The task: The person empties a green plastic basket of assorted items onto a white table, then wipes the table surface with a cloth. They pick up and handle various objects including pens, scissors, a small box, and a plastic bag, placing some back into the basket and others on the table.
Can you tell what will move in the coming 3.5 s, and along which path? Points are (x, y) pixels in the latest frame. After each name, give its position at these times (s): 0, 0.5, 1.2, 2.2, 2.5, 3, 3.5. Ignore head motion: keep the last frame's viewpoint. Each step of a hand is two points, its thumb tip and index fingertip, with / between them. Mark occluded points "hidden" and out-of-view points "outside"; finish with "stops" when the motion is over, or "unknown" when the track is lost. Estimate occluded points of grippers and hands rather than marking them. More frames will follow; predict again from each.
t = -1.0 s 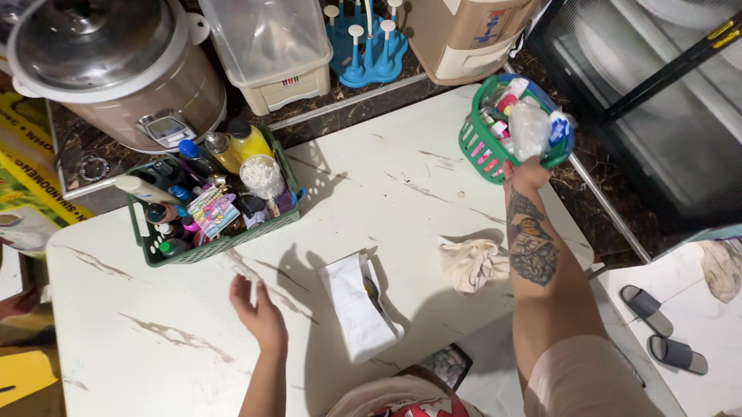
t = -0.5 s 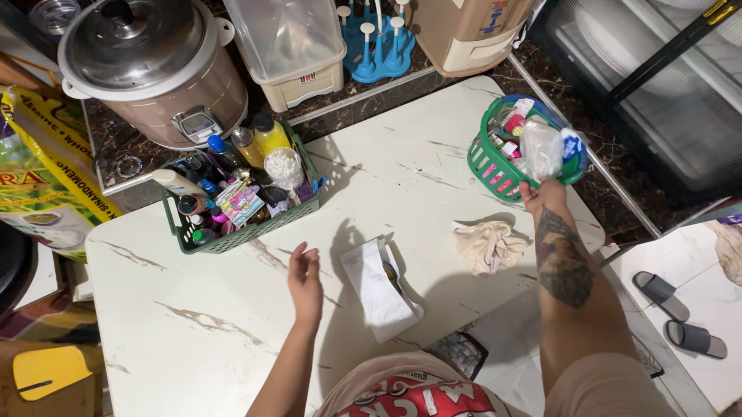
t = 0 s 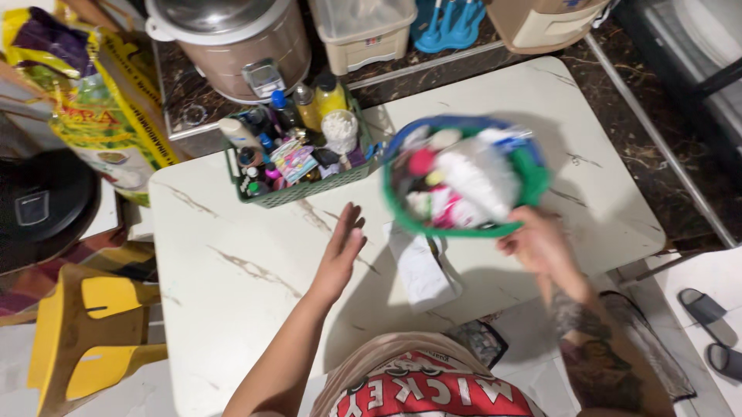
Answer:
oval green basket with blue handles: (464, 177) (316, 238) stops
white folded paper: (422, 266) (422, 266) (484, 237) (503, 289) stops
left hand: (356, 234)/(352, 209) (280, 265)/(279, 247) (295, 298)/(273, 280) (348, 350)/(328, 321) (359, 347)/(332, 307) (365, 342)/(340, 305) (374, 343)/(349, 301)
right hand: (511, 215)/(504, 218) (376, 227)/(374, 237) (466, 262)/(467, 237) (393, 328)/(389, 298) (390, 333)/(390, 317) (387, 323)/(398, 283) (387, 328)/(395, 288)

